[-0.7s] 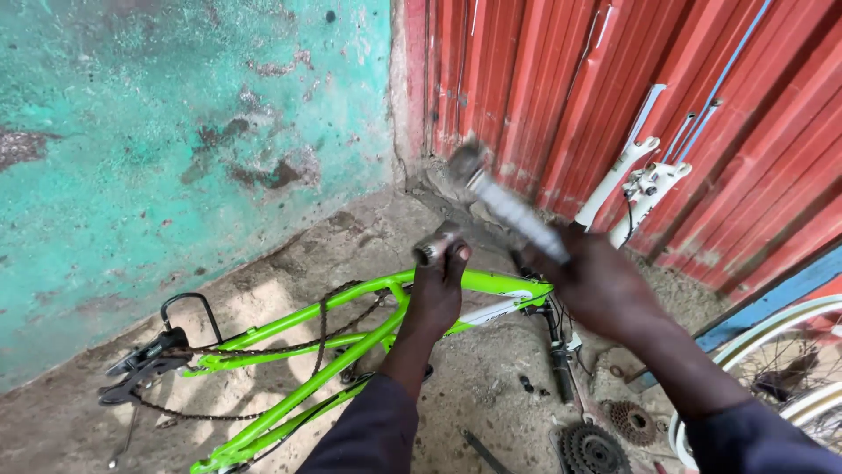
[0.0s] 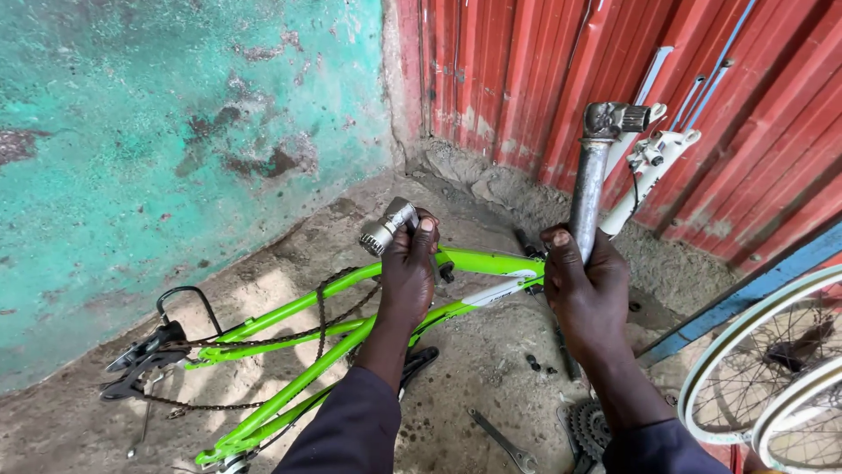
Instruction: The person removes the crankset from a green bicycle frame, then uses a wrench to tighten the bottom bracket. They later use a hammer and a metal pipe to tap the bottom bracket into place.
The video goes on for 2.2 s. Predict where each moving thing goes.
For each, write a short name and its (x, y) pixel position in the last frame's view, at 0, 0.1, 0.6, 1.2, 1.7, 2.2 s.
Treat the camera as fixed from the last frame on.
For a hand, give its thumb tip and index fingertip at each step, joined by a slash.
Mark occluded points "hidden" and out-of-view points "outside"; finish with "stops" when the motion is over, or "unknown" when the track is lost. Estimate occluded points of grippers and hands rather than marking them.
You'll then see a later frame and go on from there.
silver pipe-handled wrench with welded socket: (588, 191) (587, 194) (587, 194) (549, 201) (558, 197) (558, 198)
splined bottom bracket socket tool: (393, 225) (391, 225) (390, 225) (416, 239) (380, 232) (357, 237)
left hand: (427, 220)/(437, 226) (427, 219)/(437, 225) (426, 220)/(436, 225) (446, 235)/(452, 240) (415, 224)/(423, 237) (400, 244)/(405, 251)
right hand: (562, 235)/(543, 240) (564, 236)/(544, 241) (562, 237)/(542, 244) (535, 252)/(524, 254) (543, 246)/(526, 252) (542, 246)/(529, 251)

